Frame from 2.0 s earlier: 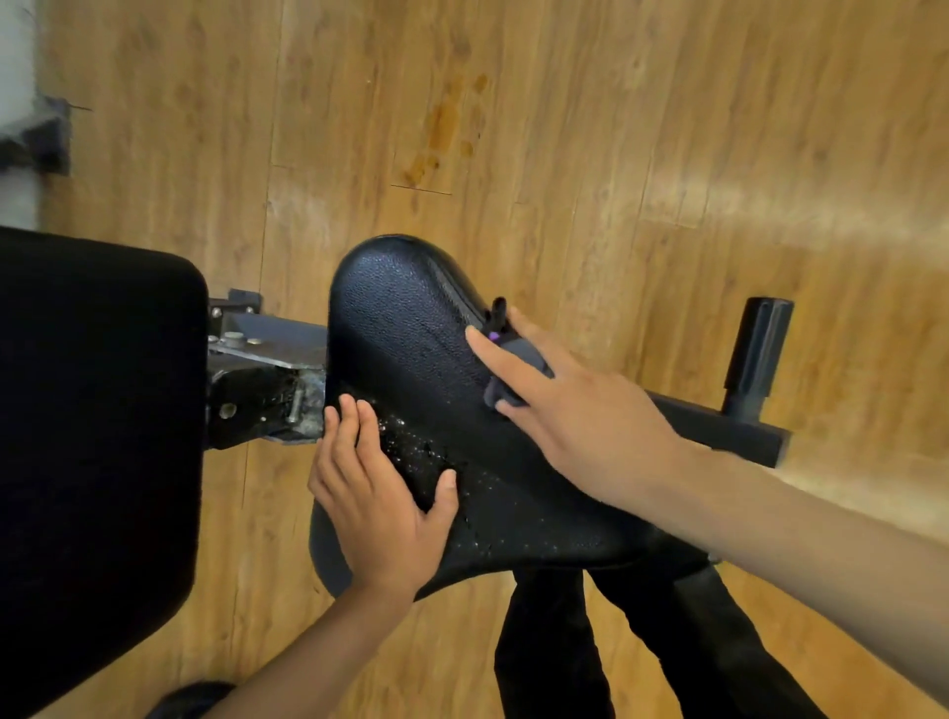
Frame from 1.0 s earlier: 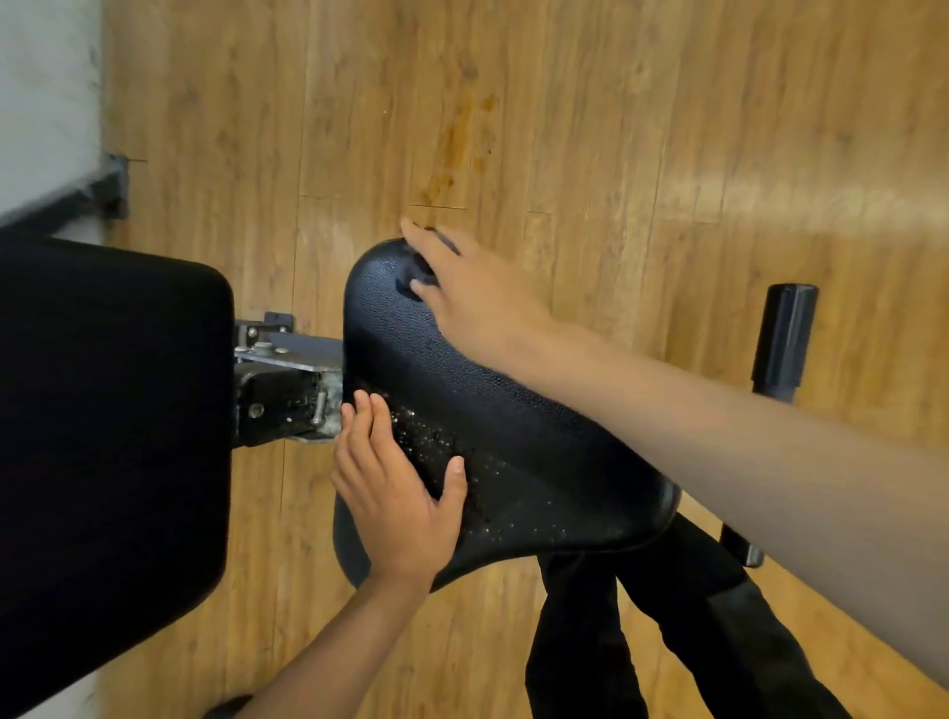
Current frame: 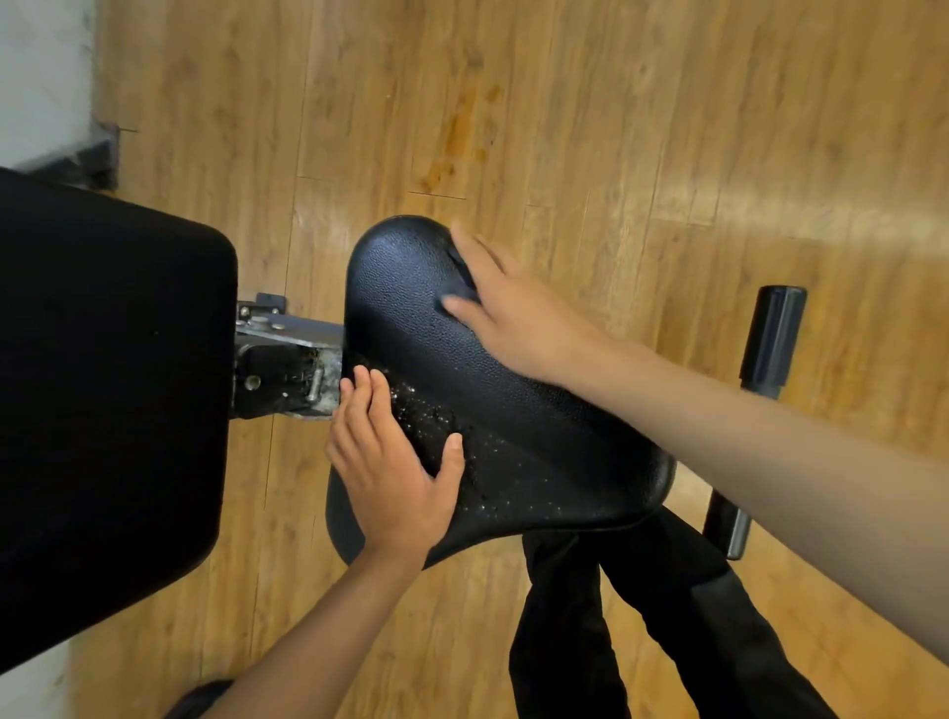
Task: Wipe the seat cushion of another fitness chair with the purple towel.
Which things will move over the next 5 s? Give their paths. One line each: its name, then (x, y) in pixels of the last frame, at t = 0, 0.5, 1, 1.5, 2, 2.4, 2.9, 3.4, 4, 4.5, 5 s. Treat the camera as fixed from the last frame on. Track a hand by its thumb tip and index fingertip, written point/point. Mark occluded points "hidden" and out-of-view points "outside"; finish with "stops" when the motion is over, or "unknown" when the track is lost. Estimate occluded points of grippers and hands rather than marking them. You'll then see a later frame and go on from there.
dark grey-purple towel: (463, 270) (593, 395) (574, 380) (441, 244) (435, 230) (569, 353) (636, 375) (651, 390) (650, 486) (655, 430) (652, 440)
left hand: (446, 424)/(371, 374) (443, 426)/(369, 375) (446, 426)/(372, 375) (446, 430)/(373, 378) (446, 432)/(374, 376) (448, 430)/(376, 373) (455, 431)/(377, 377) (467, 432)/(381, 375) (469, 436)/(383, 376) (472, 444)/(385, 374) (480, 447)/(391, 365)
right hand: (448, 295)/(456, 216) (578, 410)/(560, 323) (571, 402)/(549, 323) (437, 262)/(442, 199) (420, 244)/(437, 183) (549, 352)/(544, 311) (625, 366)/(615, 330) (655, 391)/(663, 344) (592, 491)/(629, 442) (649, 445)/(686, 399) (672, 448)/(673, 403)

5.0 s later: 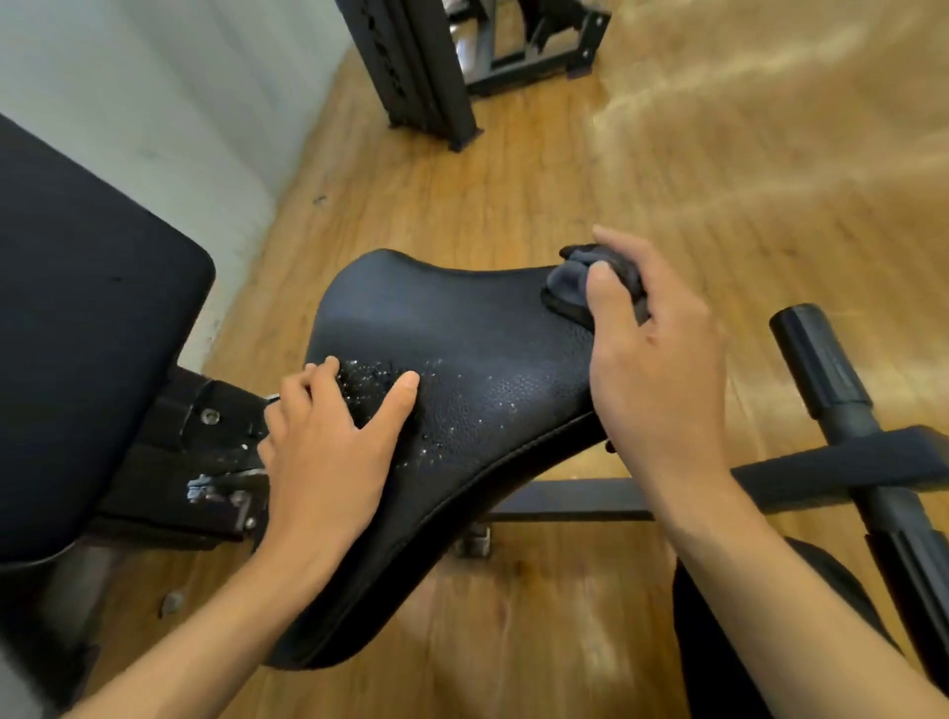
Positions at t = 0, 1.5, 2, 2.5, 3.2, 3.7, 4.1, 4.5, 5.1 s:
dark grey-purple towel: (593, 282) (575, 283) (581, 330) (601, 335) (570, 290) (556, 351) (584, 343) (585, 297) (554, 427)
left hand: (414, 372)/(338, 351) (400, 367)/(345, 369) (396, 369)/(347, 367) (396, 367)/(343, 361) (397, 367)/(352, 368) (397, 366)/(354, 375) (395, 368)/(347, 371) (395, 366)/(346, 366) (392, 428)/(352, 373)
right hand: (607, 260)/(589, 226) (589, 302)/(561, 229) (560, 301)/(564, 314) (578, 338)/(591, 282) (569, 278)/(532, 262) (538, 375)/(531, 307) (581, 334)/(553, 306) (598, 265)/(563, 256) (563, 416)/(503, 423)

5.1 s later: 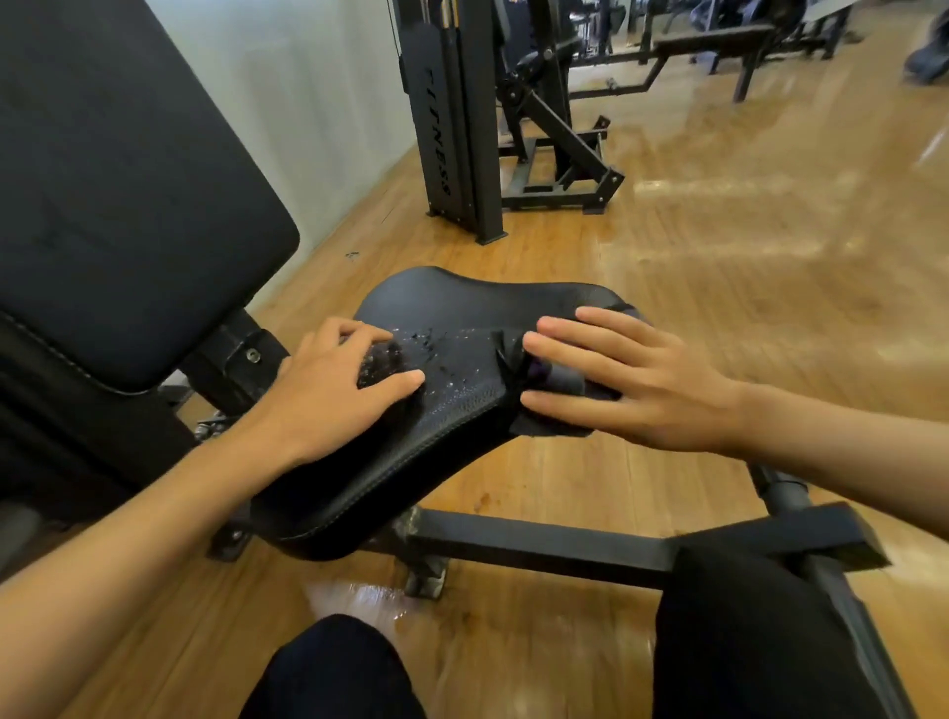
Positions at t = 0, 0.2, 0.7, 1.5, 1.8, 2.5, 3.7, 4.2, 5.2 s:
dark grey-purple towel: (556, 383) (504, 405) (477, 426) (524, 410) (416, 474) (327, 536) (462, 435) (559, 385) (593, 317)
left hand: (428, 364)/(396, 333) (404, 394)/(405, 342) (394, 391)/(406, 342) (396, 392)/(404, 346) (390, 393)/(402, 352) (400, 394)/(404, 349) (389, 392)/(407, 346) (391, 390)/(413, 342) (393, 381)/(413, 343)
right hand: (562, 384)/(520, 365) (513, 424)/(460, 416) (469, 459)/(410, 457) (556, 425)/(493, 429) (453, 488)/(394, 497) (304, 583)/(287, 565) (492, 443)/(451, 442) (584, 389)/(538, 385) (614, 284)/(590, 291)

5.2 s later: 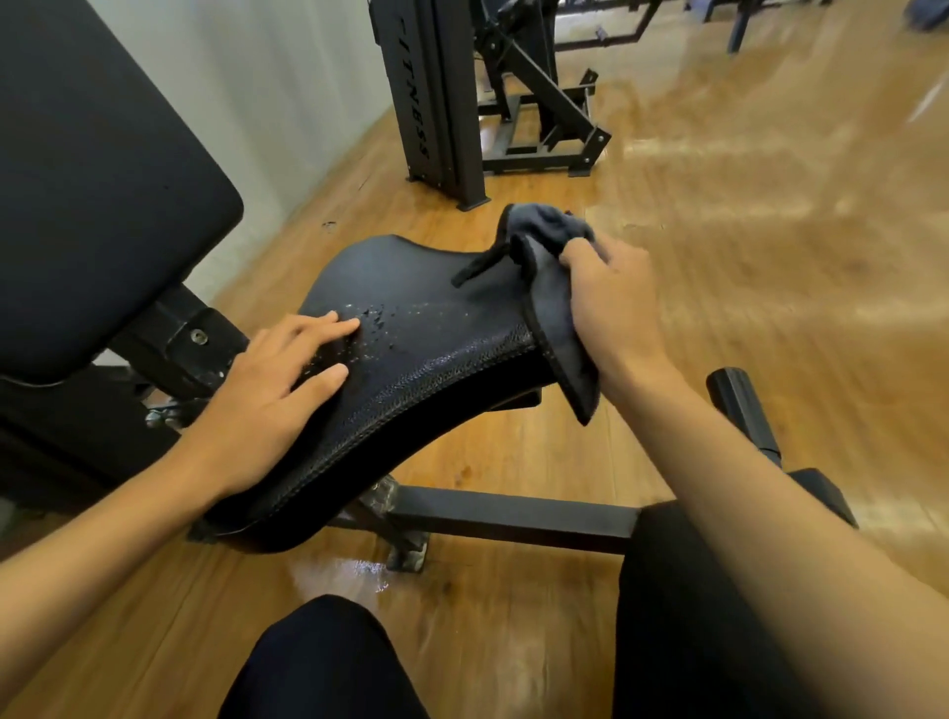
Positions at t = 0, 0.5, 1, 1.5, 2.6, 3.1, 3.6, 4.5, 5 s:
dark grey-purple towel: (552, 289) (545, 288) (533, 296) (465, 276) (455, 256) (450, 258) (440, 263) (347, 238) (355, 234)
left hand: (338, 364)/(363, 322) (340, 361)/(361, 318) (341, 359)/(362, 316) (341, 367)/(355, 320) (113, 203)/(118, 190) (77, 182)/(105, 146) (68, 187)/(115, 150) (77, 200)/(126, 163) (80, 206)/(125, 166)
right hand: (574, 253)/(548, 262) (547, 226)/(530, 232) (525, 268)/(519, 262) (473, 281)/(451, 266) (428, 298)/(441, 254) (436, 300)/(443, 260) (442, 285)/(436, 266) (340, 255)/(343, 246) (351, 250)/(357, 234)

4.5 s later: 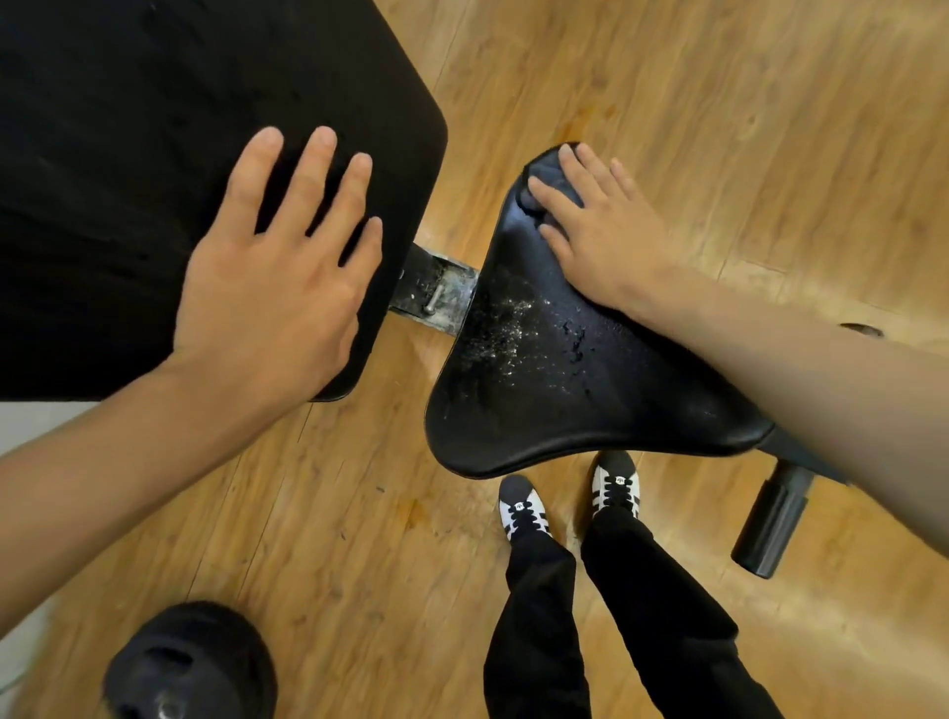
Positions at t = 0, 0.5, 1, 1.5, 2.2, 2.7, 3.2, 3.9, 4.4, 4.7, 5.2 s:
dark grey-purple towel: (552, 184) (563, 184) (629, 228) (629, 298) (620, 262) (624, 302) (602, 325) (442, 430) (463, 381) (521, 196) (495, 265)
left hand: (363, 284)/(376, 195) (364, 287)/(374, 196) (367, 291)/(374, 196) (362, 297)/(368, 201) (381, 304)/(391, 204) (381, 300)/(393, 201) (381, 310)/(397, 212) (381, 308)/(398, 208) (382, 312)/(403, 211) (378, 312)/(402, 213) (384, 307)/(403, 206)
right hand: (543, 223)/(540, 178) (557, 222)/(561, 170) (617, 264)/(623, 210) (610, 349)/(613, 293) (598, 307)/(601, 254) (603, 344)/(613, 290) (569, 363)/(581, 311) (456, 479)/(421, 444) (464, 427)/(443, 384) (515, 252)/(509, 201) (492, 312)/(497, 266)

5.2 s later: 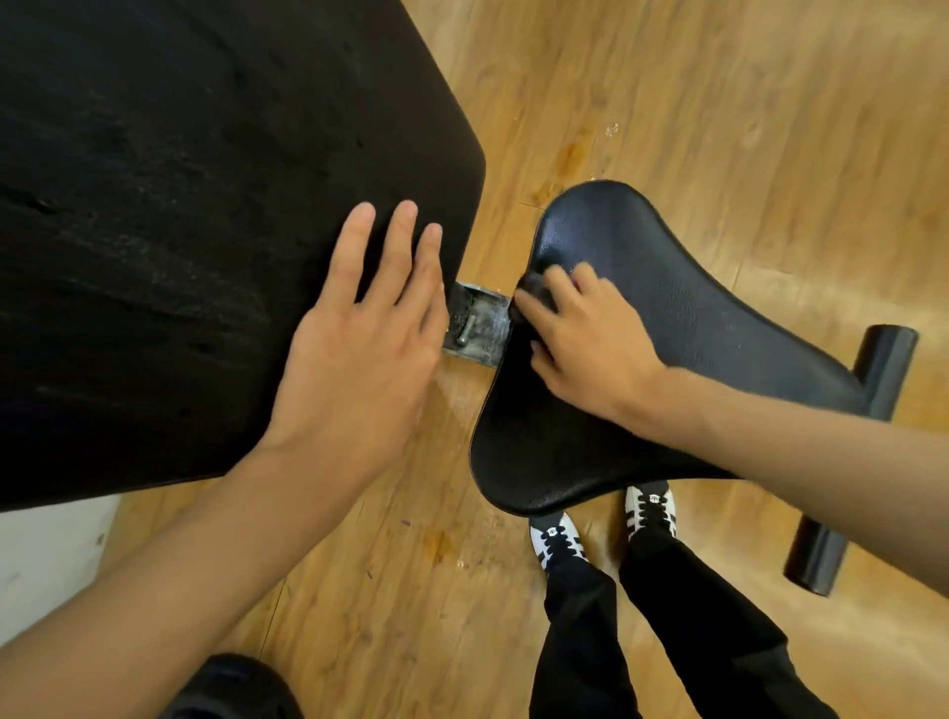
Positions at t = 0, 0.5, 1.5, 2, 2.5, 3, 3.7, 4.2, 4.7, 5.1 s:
dark grey-purple towel: (538, 297) (522, 283) (516, 327) (530, 376) (552, 367) (568, 423) (648, 356) (734, 334) (697, 316) (724, 342)
left hand: (443, 352)/(462, 249) (442, 354)/(459, 251) (444, 356)/(459, 252) (452, 374)/(467, 272) (457, 378)/(468, 277) (454, 379)/(469, 281) (443, 378)/(473, 292) (449, 381)/(470, 293) (446, 382)/(461, 289) (450, 380)/(469, 292)
right hand: (538, 344)/(539, 298) (510, 330)/(525, 278) (526, 361)/(509, 331) (486, 432)/(484, 407) (555, 405)/(548, 343) (578, 453)/(557, 400) (647, 396)/(649, 334) (720, 369)/(739, 309) (669, 367)/(697, 296) (707, 388)/(719, 321)

